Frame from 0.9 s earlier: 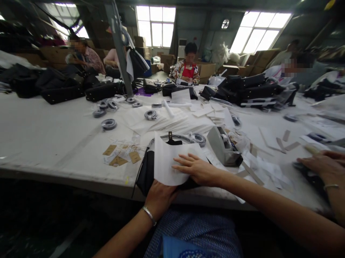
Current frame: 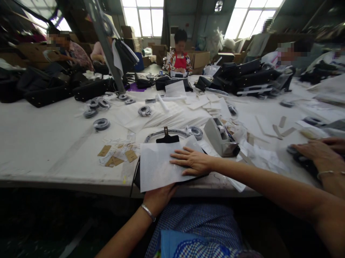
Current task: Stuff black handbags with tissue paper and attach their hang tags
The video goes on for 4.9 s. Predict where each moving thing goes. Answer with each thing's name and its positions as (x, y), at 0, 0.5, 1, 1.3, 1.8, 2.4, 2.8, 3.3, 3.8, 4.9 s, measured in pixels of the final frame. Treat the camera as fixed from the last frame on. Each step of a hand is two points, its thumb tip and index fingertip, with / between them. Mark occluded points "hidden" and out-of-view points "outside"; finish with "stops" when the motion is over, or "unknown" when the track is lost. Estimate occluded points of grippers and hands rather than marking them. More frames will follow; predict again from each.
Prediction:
thin white wrapping sheet: (168, 164) (169, 165) (172, 163) (172, 162) (172, 162) (172, 160) (172, 158) (172, 152) (171, 147) (174, 162)
left hand: (176, 186)/(178, 176) (180, 201)/(182, 193) (173, 172)/(172, 157) (174, 171)/(173, 155) (174, 171)/(175, 160) (172, 174)/(174, 160) (171, 171)/(173, 160) (161, 159)/(165, 154) (164, 146)/(163, 147) (174, 179)/(176, 157)
right hand: (183, 176)/(170, 163) (184, 177)/(171, 166) (184, 177)/(172, 163) (184, 176)/(175, 167) (184, 175)/(174, 165) (188, 178)/(175, 164) (188, 174)/(175, 160) (186, 155)/(178, 152) (179, 149)/(181, 149) (177, 153)/(177, 148)

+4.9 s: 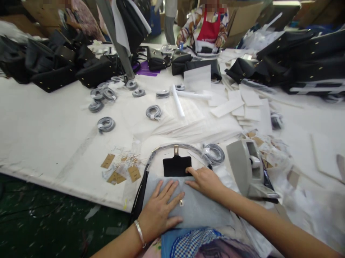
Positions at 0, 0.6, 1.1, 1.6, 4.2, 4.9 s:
white rectangular foam pad: hidden hidden hidden hidden (203, 110) (173, 191)
left hand: (179, 222)/(184, 194) (180, 218)/(184, 196) (178, 222)/(179, 204) (182, 236)/(189, 222) (173, 218)/(186, 215) (176, 225)/(188, 226)
right hand: (187, 183)/(188, 173) (179, 171)/(173, 164) (187, 207)/(177, 206) (182, 205)/(179, 204) (213, 130)/(213, 122) (191, 210)/(182, 188)

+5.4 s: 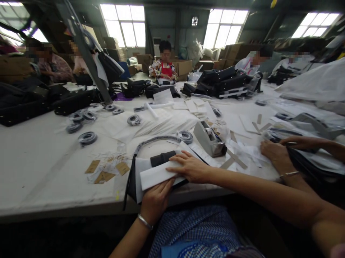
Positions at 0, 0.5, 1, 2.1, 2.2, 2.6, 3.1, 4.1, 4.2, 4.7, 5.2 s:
white rectangular foam pad: (161, 174) (161, 176) (167, 173) (167, 170) stops
rolled white paper tube: (151, 111) (151, 111) (151, 111) (151, 109) (150, 106) (184, 194) (184, 209) (166, 191) (166, 191) (161, 189) (161, 189)
left hand: (167, 190)/(174, 179) (170, 192)/(177, 182) (176, 186)/(175, 170) unknown
right hand: (179, 175)/(167, 170) (179, 177)/(168, 172) (180, 176)/(172, 171) (156, 115)/(158, 112) (163, 116)/(163, 113) (219, 148)/(217, 151) (221, 189)/(207, 182) (203, 181)/(197, 176) (207, 180)/(203, 175) (197, 171)/(188, 167) (188, 173)/(179, 168)

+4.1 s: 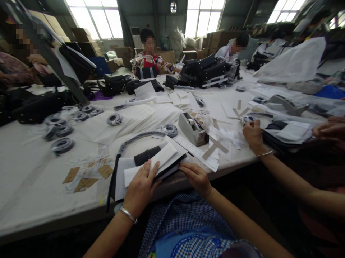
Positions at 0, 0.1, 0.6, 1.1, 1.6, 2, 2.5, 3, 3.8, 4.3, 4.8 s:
black handbag: (148, 169) (147, 170) (149, 166) (149, 166) (149, 166) (149, 166) (149, 166) (149, 166) (145, 166) (140, 167) (143, 164)
thin white wrapping sheet: (147, 170) (147, 170) (147, 170) (147, 170) (147, 170) (147, 170) (147, 170) (147, 170) (143, 167) (135, 166) (139, 164)
white rectangular foam pad: (151, 165) (151, 165) (151, 165) (151, 165) (151, 165) (151, 165) (151, 165) (151, 165) (141, 165) (133, 167) (136, 166)
rolled white paper tube: (148, 186) (148, 187) (144, 186) (144, 186) (144, 186) (144, 186) (144, 186) (144, 186) (143, 184) (149, 176) (151, 174)
coiled strap in plastic wrap: (170, 130) (170, 130) (170, 130) (170, 130) (170, 130) (170, 130) (170, 130) (170, 130) (170, 130) (171, 128) (174, 103)
left hand: (158, 180)/(158, 163) (158, 179)/(158, 163) (156, 179)/(159, 165) (153, 178)/(159, 164) (150, 176)/(159, 164) (150, 176)/(160, 163) (153, 178)/(162, 165) (153, 177)/(163, 165) (155, 175)/(153, 163) (144, 176)/(141, 165) (147, 176)/(144, 166)
right hand: (186, 171)/(178, 167) (189, 169)/(183, 165) (180, 163)/(171, 160) (172, 166)/(161, 162) (170, 168)/(160, 162) (169, 168)/(161, 163) (170, 168)/(162, 162) (186, 170)/(186, 161) (176, 170)/(174, 160) (174, 137)/(168, 131) (177, 108)/(171, 103)

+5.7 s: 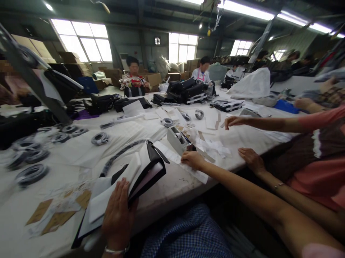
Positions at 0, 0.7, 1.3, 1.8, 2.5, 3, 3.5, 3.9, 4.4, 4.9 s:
black handbag: (124, 188) (124, 190) (124, 190) (123, 188) (133, 188) (137, 190) (134, 184) stops
thin white wrapping sheet: (120, 186) (120, 189) (119, 189) (120, 186) (133, 188) (137, 191) (133, 185) stops
white rectangular foam pad: (117, 187) (118, 188) (117, 189) (118, 186) (131, 186) (136, 190) (134, 184) stops
rolled white paper tube: (128, 203) (126, 205) (126, 204) (126, 203) (131, 210) (132, 214) (129, 211) (129, 211) (129, 211) hidden
translucent tissue strip: (197, 173) (190, 178) (183, 190) (176, 209) (169, 202) (174, 202) stops
small white tissue piece: hidden hidden hidden hidden (154, 150) (153, 150) (153, 149) (147, 151) (152, 168) (155, 170)
left hand: (135, 195)/(127, 183) (135, 195)/(127, 183) (135, 195)/(125, 182) (136, 194)/(127, 182) (138, 198)/(144, 183) (141, 205)/(152, 188) (140, 203)/(152, 187) (140, 200)/(150, 185) (138, 195)/(149, 179) (147, 193)/(151, 181)
right hand: (182, 162)/(180, 164) (185, 177)/(184, 174) (174, 178)/(173, 178) (151, 190)/(149, 176) (171, 199)/(168, 203) (148, 159)/(153, 157) (144, 158)/(148, 157) (148, 158)/(149, 153) (160, 177)/(154, 178) (161, 183)/(157, 182)

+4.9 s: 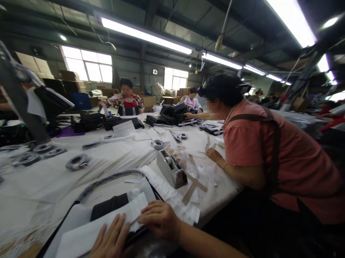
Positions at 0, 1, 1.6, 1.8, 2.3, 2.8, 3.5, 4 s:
translucent tissue strip: (159, 255) (159, 255) (159, 255) (159, 255) (159, 255) (159, 255) (155, 255) outside
small white tissue piece: (137, 208) (138, 222) (142, 224) (143, 225) (139, 223) (140, 215) (141, 207) (141, 207)
left hand: (123, 243)/(131, 223) (127, 242)/(137, 221) (127, 243)/(138, 222) (127, 244)/(138, 223) (128, 242)/(138, 222) (132, 246)/(137, 218) (135, 236)/(140, 217) (132, 238)/(140, 219)
right hand: (143, 227)/(138, 226) (138, 221)/(133, 218) (129, 206)/(134, 202) (133, 206)/(130, 207) (147, 231)/(137, 229) (150, 233)/(143, 237) (161, 256)/(150, 248) outside

